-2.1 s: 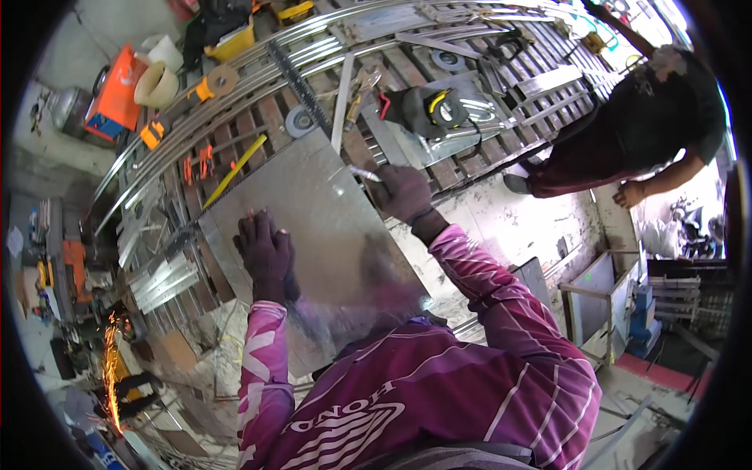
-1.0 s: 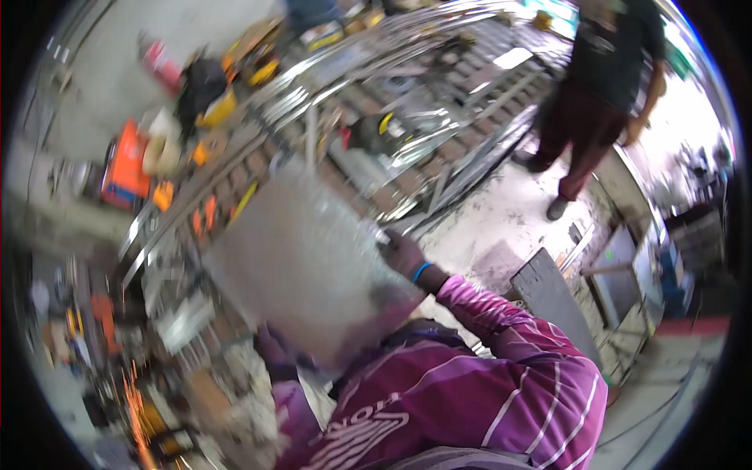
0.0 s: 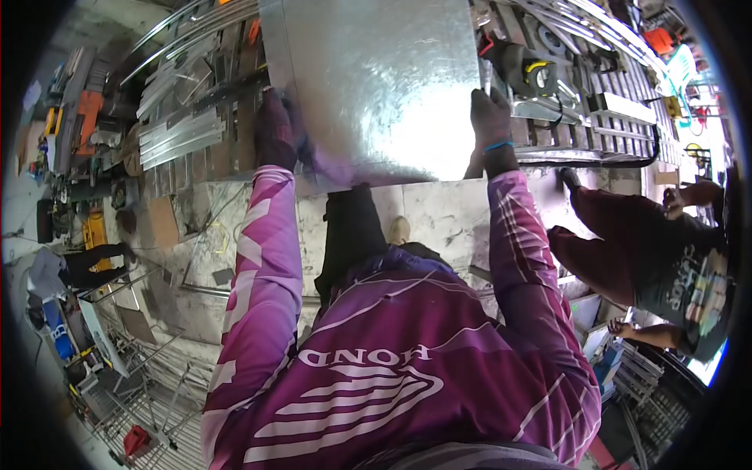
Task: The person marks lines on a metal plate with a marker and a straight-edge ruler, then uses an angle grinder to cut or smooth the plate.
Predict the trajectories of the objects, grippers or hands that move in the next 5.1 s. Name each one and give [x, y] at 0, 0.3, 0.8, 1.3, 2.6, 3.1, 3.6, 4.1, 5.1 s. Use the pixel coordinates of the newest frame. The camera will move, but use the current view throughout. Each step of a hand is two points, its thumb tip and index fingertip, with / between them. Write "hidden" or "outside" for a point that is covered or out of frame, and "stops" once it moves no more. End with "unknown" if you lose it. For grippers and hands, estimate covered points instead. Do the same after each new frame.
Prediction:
square metal plate: [374, 76] [375, 79] [373, 85] [370, 75] [371, 72] [373, 69] [374, 68] [382, 67] [379, 60]

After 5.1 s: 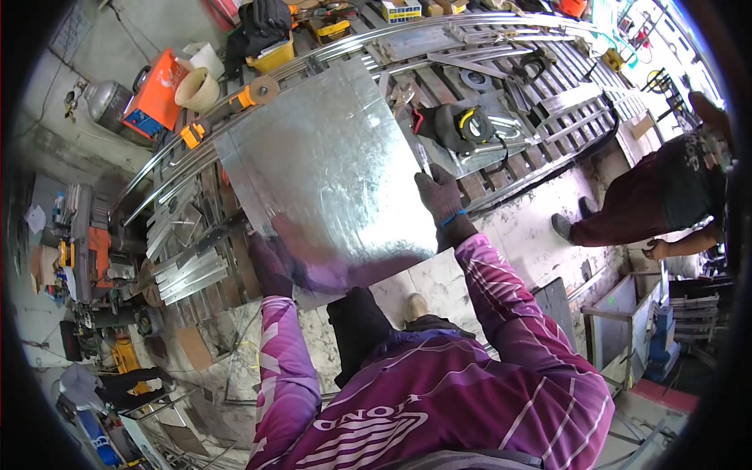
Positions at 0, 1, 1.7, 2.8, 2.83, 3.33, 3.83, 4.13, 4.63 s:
square metal plate: [329, 179] [328, 180] [330, 181] [331, 182] [331, 182] [333, 189] [344, 197] [336, 190] [336, 198]
white marker: [424, 161] [424, 161] [425, 161] [424, 161] [424, 161] [421, 161] [421, 168] [537, 282] [399, 420]
left hand: [251, 233]/[266, 245] [253, 231]/[263, 240] [256, 233]/[266, 241] [262, 231]/[270, 229] [262, 231]/[270, 229] [263, 227]/[272, 229] [267, 226]/[274, 230] [328, 170]/[329, 175] [357, 202]/[355, 205]
right hand: [416, 176]/[418, 177] [417, 176]/[419, 179] [419, 177]/[420, 179] [417, 177]/[419, 178] [416, 177]/[419, 177] [416, 175]/[419, 177] [428, 192]/[426, 185] [528, 292]/[534, 288] [399, 417]/[400, 418]

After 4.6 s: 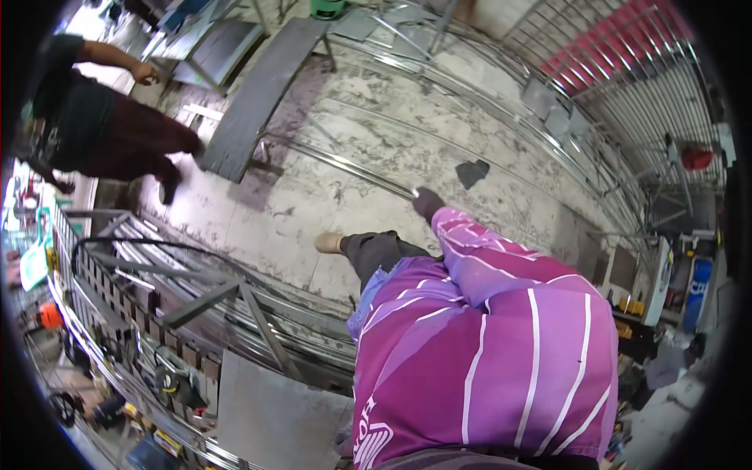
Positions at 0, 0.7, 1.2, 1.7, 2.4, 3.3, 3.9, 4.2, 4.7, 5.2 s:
square metal plate: [286, 417] [284, 425] [283, 417] [284, 416] [284, 416] [281, 417] [285, 416] [286, 408] [285, 413] [306, 423]
white marker: [416, 193] [462, 132] [369, 187] [320, 262] [209, 399] [218, 403] [219, 402] [229, 402] [216, 414] [237, 425]
left hand: [275, 405]/[279, 401] [276, 405]/[278, 404] [333, 443]/[329, 435] [332, 445]/[333, 442] [336, 437]/[337, 434] [334, 441]/[340, 437] [336, 438]/[341, 435] [337, 437]/[340, 433] [335, 441]/[339, 437] [358, 452]/[372, 445]
right hand: [412, 198]/[414, 193] [459, 138]/[460, 136] [375, 190]/[377, 188] [330, 263]/[335, 259] [214, 400]/[211, 391] [219, 398]/[214, 394] [222, 399]/[215, 395] [230, 396]/[226, 392] [222, 408]/[224, 407] [245, 424]/[248, 424]

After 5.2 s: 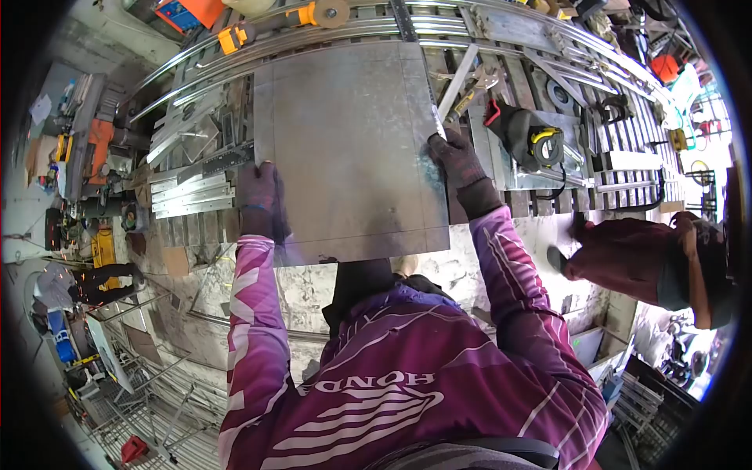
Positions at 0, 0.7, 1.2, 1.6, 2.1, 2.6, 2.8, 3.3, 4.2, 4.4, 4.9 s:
white marker: [439, 127] [471, 143] [375, 250] [326, 257] [268, 232] [256, 207] [253, 192] [228, 140] [205, 168] [205, 163] [219, 116]
left hand: [268, 160]/[258, 173] [241, 160]/[228, 156] [403, 243]/[413, 242] [335, 236]/[344, 237] [284, 220]/[291, 221] [269, 198]/[273, 197] [264, 187]/[268, 189] [230, 149]/[226, 142] [209, 174]/[205, 166] [210, 170]/[203, 155] [221, 122]/[214, 109]
right hand: [430, 141]/[425, 134] [463, 160]/[459, 161] [391, 274]/[385, 262] [462, 233]/[459, 228] [470, 172]/[477, 164] [463, 169]/[470, 160] stops

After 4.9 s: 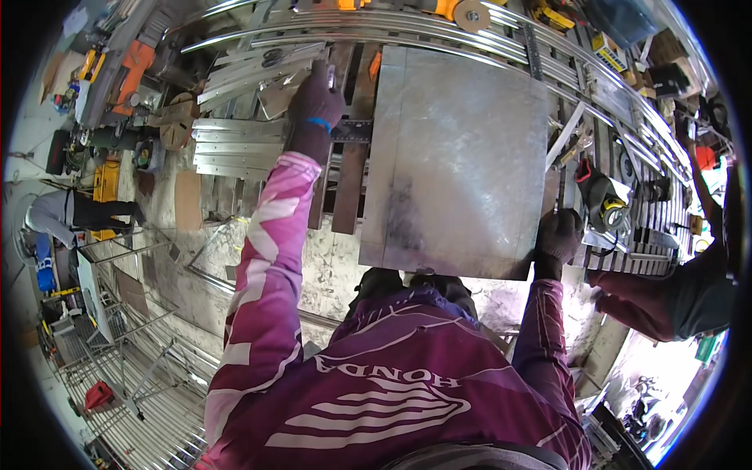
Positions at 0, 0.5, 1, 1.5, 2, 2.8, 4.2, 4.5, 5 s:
white marker: [330, 78] [331, 74] [332, 71] [299, 129] [315, 135] [304, 206] hidden hidden hidden
left hand: [331, 85]/[325, 67] [336, 63]/[326, 47] [335, 83]/[332, 71] [304, 143]/[293, 116] [319, 146]/[308, 124] [291, 204]/[294, 196] [429, 275]/[431, 271] [395, 302]/[397, 298] [390, 377]/[388, 378]
right hand: [555, 216]/[562, 212] [556, 215]/[563, 210] [556, 216]/[562, 211] [555, 216]/[560, 209] [555, 217]/[559, 212] [552, 218]/[555, 214] [562, 226]/[566, 223] [566, 271]/[566, 272] [525, 327]/[527, 324]

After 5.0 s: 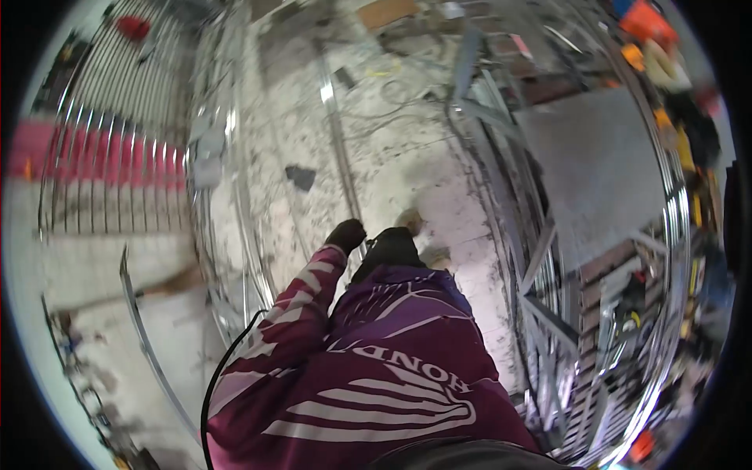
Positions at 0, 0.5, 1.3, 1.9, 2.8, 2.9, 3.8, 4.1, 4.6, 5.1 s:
orange cordless angle grinder: [649, 94] [649, 94] [649, 94] [649, 94] [653, 101] [650, 101] [606, 139] [567, 228] [502, 331] [514, 313]
left hand: [364, 235]/[360, 235] [350, 266]/[348, 268] [146, 86]/[176, 70] outside [655, 95]/[659, 95] [651, 97]/[652, 94] [595, 140]/[599, 145] [541, 215]/[549, 212] [528, 201]/[546, 200] [551, 199]/[580, 207]
right hand: [465, 352]/[466, 353] [484, 201]/[485, 198] [441, 184]/[445, 181] [462, 72]/[465, 69] [603, 159]/[614, 159] [604, 162]/[614, 162] [613, 160]/[615, 164] [583, 212]/[590, 216] [514, 340]/[528, 338] [525, 317]/[527, 310]

